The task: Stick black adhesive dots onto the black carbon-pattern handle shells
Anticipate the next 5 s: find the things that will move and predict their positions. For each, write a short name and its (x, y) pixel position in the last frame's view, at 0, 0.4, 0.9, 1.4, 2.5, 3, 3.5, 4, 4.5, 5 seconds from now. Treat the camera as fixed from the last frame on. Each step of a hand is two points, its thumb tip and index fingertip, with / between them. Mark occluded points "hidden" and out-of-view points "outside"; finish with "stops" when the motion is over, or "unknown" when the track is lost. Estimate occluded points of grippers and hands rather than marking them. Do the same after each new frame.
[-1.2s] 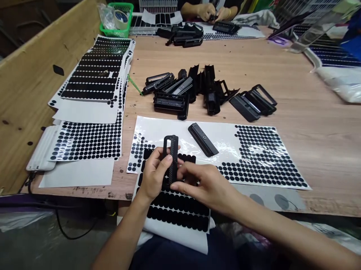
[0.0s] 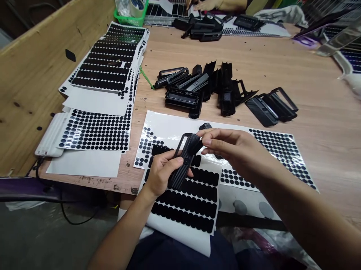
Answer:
black carbon-pattern handle shell: (184, 161) (184, 161) (184, 161) (184, 161) (183, 162) (182, 162) (184, 162) (177, 156) (173, 152) (173, 150)
black carbon-pattern handle shell: (206, 129) (206, 129) (206, 129) (206, 129) (206, 129) (206, 129) (206, 129) (206, 129) (212, 137) (205, 137)
left hand: (184, 155)/(189, 163) (184, 156)/(190, 169) (184, 157)/(188, 168) (185, 156)/(189, 171) (184, 157)/(189, 169) (186, 157)/(188, 170) (192, 156)/(190, 167) (177, 146)/(187, 154) (175, 142)/(183, 152) (175, 143)/(184, 141)
right hand: (200, 142)/(202, 145) (196, 143)/(200, 146) (195, 141)/(199, 146) (191, 143)/(199, 147) (189, 141)/(198, 145) (194, 142)/(197, 145) (192, 138)/(187, 138) (250, 136)/(248, 139) (206, 145)/(212, 135) (209, 150)/(205, 149)

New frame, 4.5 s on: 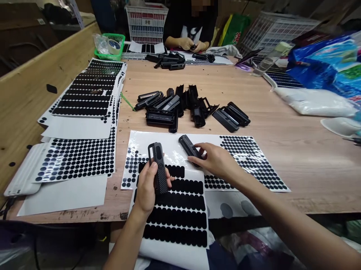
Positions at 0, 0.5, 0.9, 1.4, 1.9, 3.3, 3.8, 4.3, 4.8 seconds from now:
black carbon-pattern handle shell: (158, 168) (158, 166) (163, 167) (162, 167) (161, 169) (156, 160) (152, 157) (150, 158) (156, 158)
black carbon-pattern handle shell: (191, 149) (183, 150) (183, 150) (183, 150) (183, 150) (166, 164) (161, 171) (162, 166) (165, 172)
left hand: (158, 159)/(167, 167) (158, 159)/(167, 156) (161, 161)/(171, 173) (159, 160)/(172, 171) (159, 160)/(171, 173) (168, 164)/(162, 155) (160, 163)/(163, 160) (160, 159)/(164, 158) (163, 163)/(168, 162)
right hand: (188, 157)/(193, 146) (190, 162)/(188, 160) (223, 143)/(220, 145) (207, 143)/(208, 147) (160, 170)/(167, 169) (163, 166)/(165, 165) (175, 156)/(174, 153) (182, 173)/(184, 176) (171, 155)/(176, 157)

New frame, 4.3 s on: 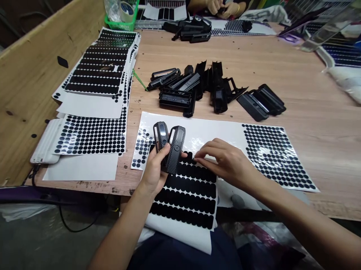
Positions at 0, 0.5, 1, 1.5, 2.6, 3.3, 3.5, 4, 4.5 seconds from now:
left hand: (172, 141)/(176, 142) (175, 146)/(180, 146) (176, 147)/(182, 147) (176, 146)/(182, 146) (176, 144)/(180, 147) (176, 143)/(178, 140) stops
right hand: (194, 158)/(195, 162) (187, 136)/(190, 141) (186, 138)/(190, 142) (187, 136)/(188, 140) (237, 119)/(235, 121) (242, 124)/(247, 126) (232, 120)/(235, 125) (175, 153)/(184, 153) (172, 154)/(184, 158)

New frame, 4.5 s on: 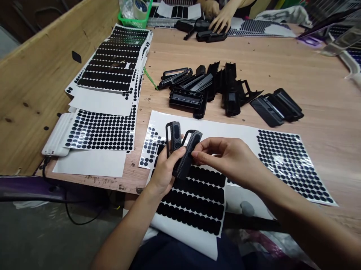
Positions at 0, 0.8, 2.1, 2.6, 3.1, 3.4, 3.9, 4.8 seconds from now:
black carbon-pattern handle shell: (174, 139) (174, 143) (174, 142) (165, 139) (171, 138) stops
black carbon-pattern handle shell: (187, 154) (188, 153) (186, 136) (176, 134) (183, 138) stops
black carbon-pattern handle shell: (231, 102) (231, 102) (186, 162) (179, 152) (184, 159) stops
left hand: (186, 145)/(186, 140) (197, 152)/(187, 141) (194, 153)/(187, 146) (183, 143)/(183, 141) (187, 149)/(183, 146) stops
right hand: (185, 155)/(195, 159) (195, 155)/(198, 158) (196, 146)/(194, 134) (204, 164)/(201, 167) (201, 138)/(203, 142) (200, 138)/(200, 141) (196, 139)/(200, 142) (194, 140)/(201, 142)

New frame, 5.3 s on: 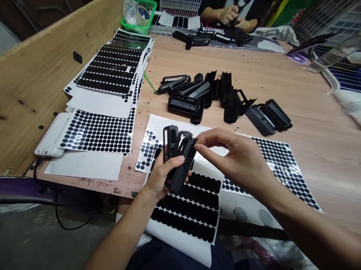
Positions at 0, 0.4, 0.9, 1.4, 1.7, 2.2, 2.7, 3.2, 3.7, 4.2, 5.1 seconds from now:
black carbon-pattern handle shell: (170, 143) (169, 143) (176, 144) (177, 144) (172, 145) (171, 144) (171, 145) (171, 144) (180, 148) outside hidden
black carbon-pattern handle shell: (182, 143) (181, 141) (189, 145) (189, 144) (184, 144) (183, 143) (183, 144) (183, 143) (187, 153) outside hidden
black carbon-pattern handle shell: (183, 165) (181, 166) (188, 168) (190, 165) (186, 163) (185, 162) (186, 163) (185, 163) (190, 167) outside hidden
black carbon-pattern handle shell: (270, 118) (270, 118) (270, 118) (270, 118) (270, 118) (270, 118) (270, 118) (270, 118) (270, 118) (270, 118) (261, 116)
black carbon-pattern handle shell: (259, 121) (259, 121) (259, 121) (259, 121) (259, 121) (259, 121) (259, 121) (259, 121) (259, 121) (259, 121) (251, 123)
left hand: (185, 155)/(181, 150) (183, 155)/(179, 149) (194, 159)/(185, 153) (194, 156)/(185, 152) (190, 154)/(184, 151) (188, 153)/(183, 151) (188, 153)/(183, 151) (187, 153)/(183, 152) (192, 155)/(183, 143) (211, 170)/(201, 154) (197, 166)/(198, 164)
right hand: (196, 145)/(197, 147) (190, 148)/(193, 134) (231, 155)/(236, 162) (231, 170)/(236, 171) (190, 166)/(194, 167) (185, 164)/(192, 165) (184, 163)/(191, 166) (186, 159)/(195, 155) (189, 157)/(190, 135) outside (259, 122)/(261, 122)

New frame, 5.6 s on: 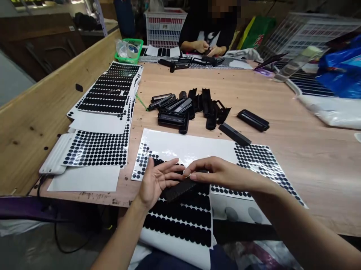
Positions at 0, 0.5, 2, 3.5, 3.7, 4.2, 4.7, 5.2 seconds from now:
black carbon-pattern handle shell: (180, 188) (163, 158) (173, 161) (173, 161) (172, 161) (173, 161) (173, 160) (172, 171)
left hand: (161, 157)/(182, 163) (164, 156)/(172, 162) (169, 161)/(162, 172) (170, 162)/(161, 172) (170, 162)/(161, 172) (171, 162)/(161, 172) (171, 162)/(161, 173) (177, 167)/(178, 167)
right hand: (187, 172)/(184, 176) (181, 167)/(182, 169) (186, 149)/(189, 150) (182, 147)/(184, 149) (182, 148)/(185, 149) (182, 148)/(184, 150) (179, 150)/(178, 139) (214, 150)/(212, 153)

